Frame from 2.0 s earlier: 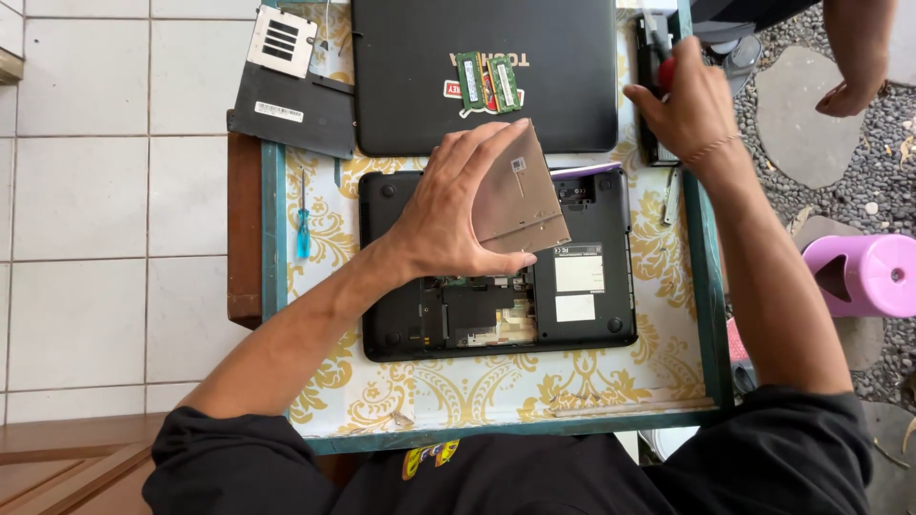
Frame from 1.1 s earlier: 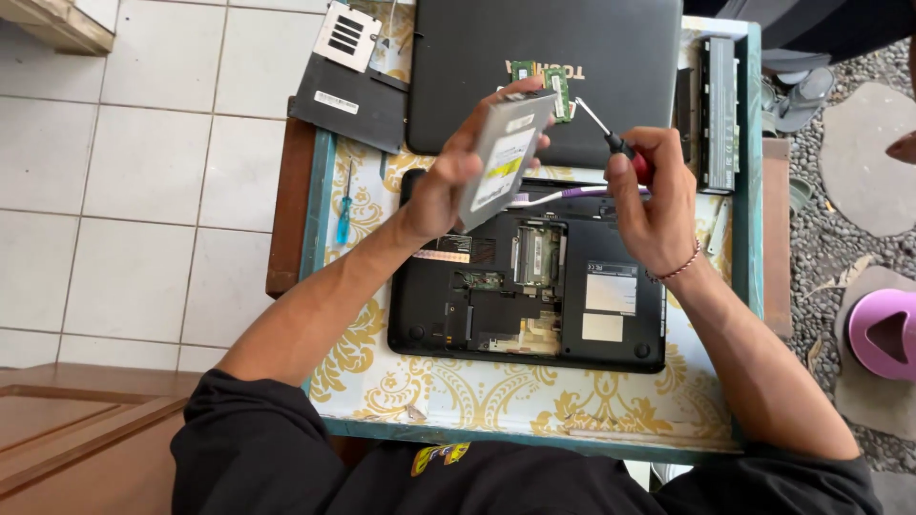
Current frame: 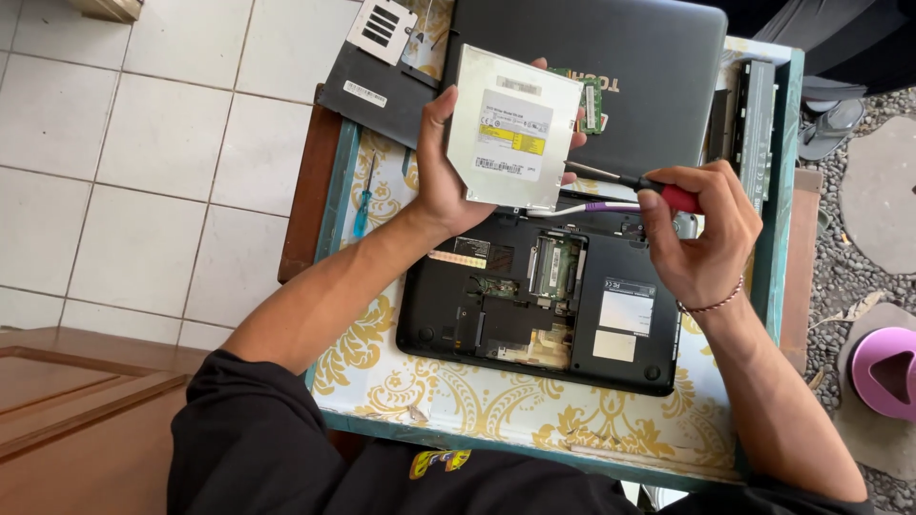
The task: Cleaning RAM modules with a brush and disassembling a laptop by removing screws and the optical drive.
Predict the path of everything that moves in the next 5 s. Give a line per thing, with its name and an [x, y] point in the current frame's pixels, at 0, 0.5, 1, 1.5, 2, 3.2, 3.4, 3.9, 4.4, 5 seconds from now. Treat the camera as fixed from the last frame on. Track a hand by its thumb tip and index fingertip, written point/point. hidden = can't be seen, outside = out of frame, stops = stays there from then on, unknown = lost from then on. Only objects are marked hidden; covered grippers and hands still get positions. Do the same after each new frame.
silver optical drive: [515, 132] [482, 100] [450, 95] [448, 103] [483, 129] [587, 175] [560, 204] [607, 171] [577, 129] [488, 68]
red-handled screwdriver: [641, 185] [668, 161] [609, 191] [594, 199] [592, 211] [705, 167] [671, 174] [745, 154] [716, 150] [784, 118]
left hand: [455, 91]/[546, 65] [408, 69]/[498, 44] [389, 71]/[480, 39] [421, 59]/[466, 43] [470, 106]/[513, 60] [563, 156]/[570, 143] [563, 167]/[580, 141] [559, 184]/[576, 154] [530, 132]/[545, 111] [447, 65]/[409, 49]
right hand: [646, 187]/[655, 181] [701, 157]/[666, 175] [601, 203]/[624, 194] [582, 216]/[595, 195] [593, 219]/[590, 211] [632, 182]/[672, 199] [605, 200]/[645, 209] [672, 164]/[706, 183] [655, 165]/[685, 176] [731, 126]/[756, 145]

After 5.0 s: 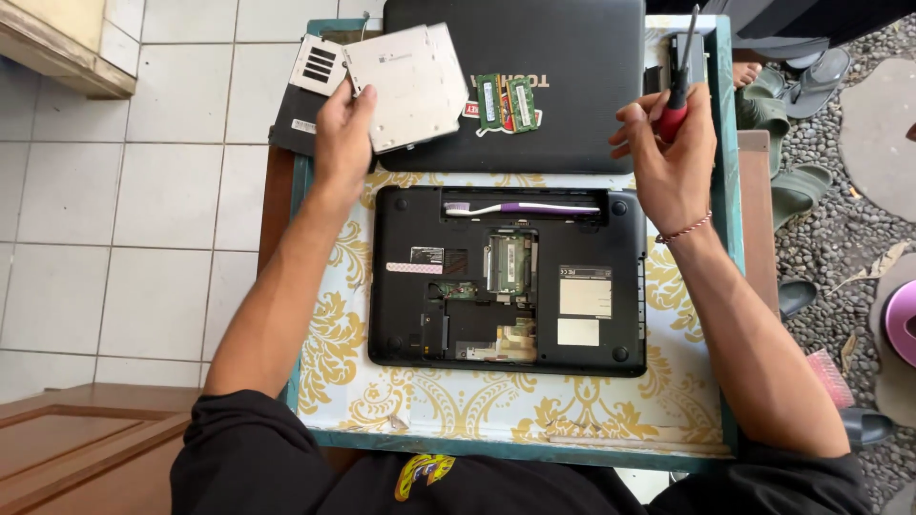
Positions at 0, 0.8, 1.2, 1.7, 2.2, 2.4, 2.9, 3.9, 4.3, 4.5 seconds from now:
silver optical drive: [406, 87] [438, 88] [425, 118] stops
red-handled screwdriver: [678, 89] [657, 96] [636, 113] [598, 134] [471, 180] [431, 135] [426, 178] [422, 186] stops
purple and white toothbrush: [521, 207] [521, 207] [521, 207] [521, 207] [521, 207] [512, 211] [526, 188] [562, 204] [574, 199] [648, 197]
left hand: [371, 91]/[340, 82] [442, 116]/[380, 51] unknown
right hand: [633, 104]/[660, 118] [617, 120]/[646, 123] [612, 120]/[626, 127] [594, 133]/[599, 141] [489, 215]/[505, 184] [511, 212]/[513, 202] [529, 180]/[526, 175] [562, 210]/[575, 210] [581, 198]/[590, 197] [651, 192]/[660, 190]

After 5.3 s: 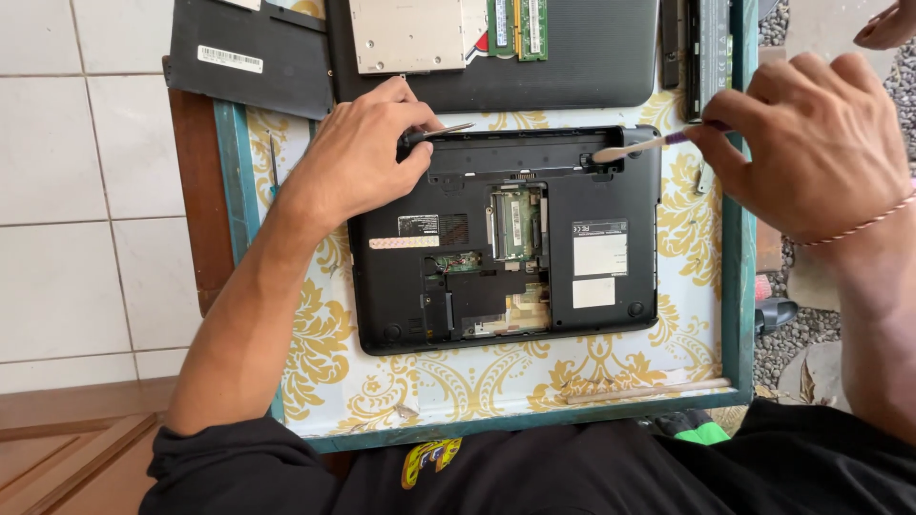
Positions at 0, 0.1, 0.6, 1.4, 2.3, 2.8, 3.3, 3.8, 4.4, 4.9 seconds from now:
purple and white toothbrush: [676, 137] [689, 128] [610, 188] [550, 158] [513, 173] [535, 174] [601, 150] [580, 157] [650, 109] [682, 113]
left hand: [427, 140]/[440, 135] [429, 145]/[437, 135] [449, 204]/[438, 132] [447, 204]/[435, 132] [440, 212]/[439, 133] [452, 184]/[441, 136] stops
right hand: [696, 122]/[726, 114] [693, 127]/[733, 116] [624, 197]/[655, 204] [563, 164]/[581, 153] [526, 174]/[558, 172] [545, 174]/[573, 172] [607, 125]/[645, 142] [594, 140]/[624, 136] [625, 161]/[677, 126] [643, 162]/[699, 138]

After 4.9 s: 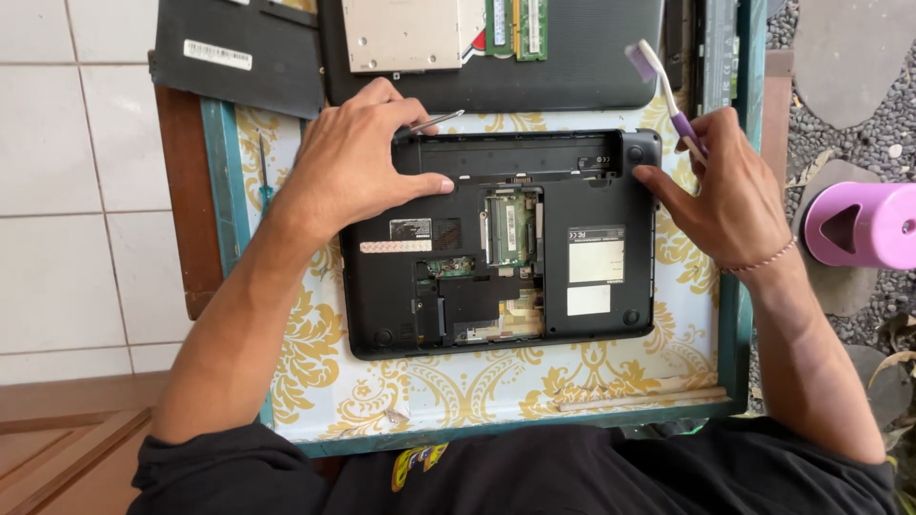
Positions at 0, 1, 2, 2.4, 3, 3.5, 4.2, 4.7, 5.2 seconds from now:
purple and white toothbrush: [680, 123] [702, 198] [706, 228] [676, 293] [650, 254] [605, 241] [573, 230] [549, 266] [528, 274]
left hand: [447, 189]/[429, 138] [454, 184]/[436, 137] [460, 189]/[453, 137] [456, 187]/[443, 137] [449, 190]/[439, 142] [440, 193]/[433, 144] [442, 201]/[433, 145] stops
right hand: [640, 172]/[697, 148] [714, 207]/[731, 213] [706, 247]/[728, 252] [684, 304]/[705, 308] [653, 278]/[668, 279] [616, 252]/[633, 244] [583, 243]/[595, 230] [567, 283]/[564, 277] [539, 282]/[547, 270]

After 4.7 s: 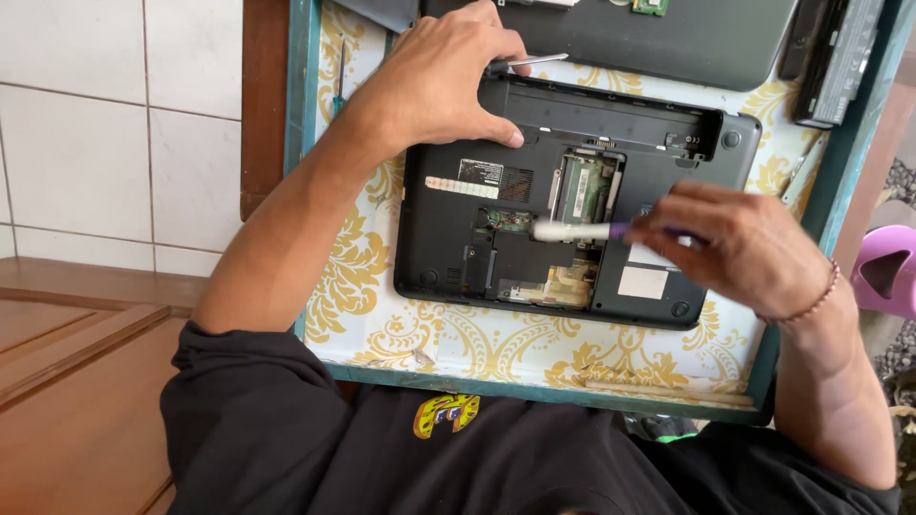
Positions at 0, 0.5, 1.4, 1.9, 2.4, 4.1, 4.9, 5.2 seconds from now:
red-handled screwdriver: [504, 66] [504, 69] [508, 65] [510, 61] [512, 59] hidden [690, 50] outside
purple and white toothbrush: [618, 230] [596, 233] [548, 228] [537, 276] [532, 190] [598, 68] [615, 81] [615, 81]
right hand: [634, 251]/[632, 244] [606, 244]/[616, 233] [558, 251]/[568, 244] [560, 284]/[550, 267] [536, 212]/[557, 215] [615, 76]/[623, 62] [705, 66]/[714, 24] outside

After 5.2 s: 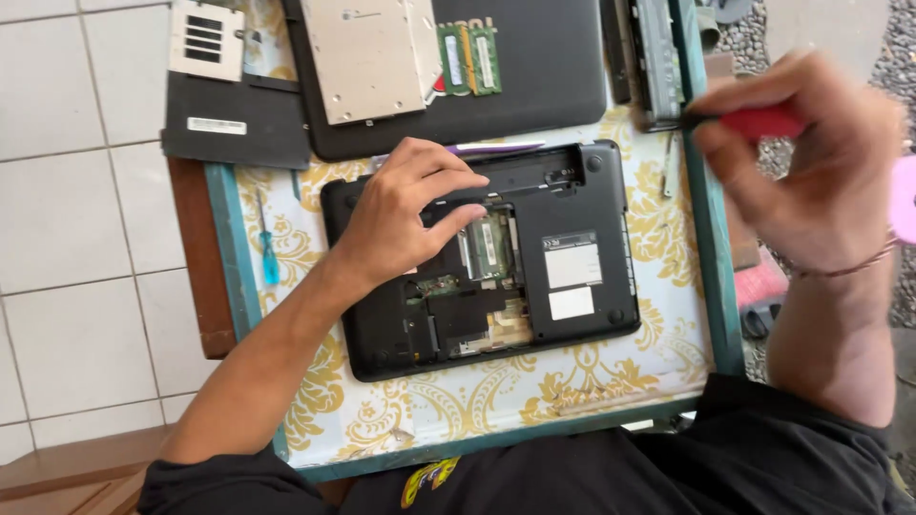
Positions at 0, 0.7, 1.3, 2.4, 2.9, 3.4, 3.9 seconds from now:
red-handled screwdriver: [716, 120] [679, 204] hidden [653, 196] [660, 202] [667, 195] [659, 203]
left hand: [485, 210]/[485, 183] [513, 222]/[515, 201] [493, 215]/[501, 196] [476, 199]/[481, 185] [469, 191]/[477, 177] stops
right hand: [703, 123]/[718, 99] [672, 201]/[693, 204] [636, 196]/[684, 203] [636, 201]/[665, 182] [658, 207]/[652, 182] [653, 208]/[675, 194] [662, 194]/[667, 181]

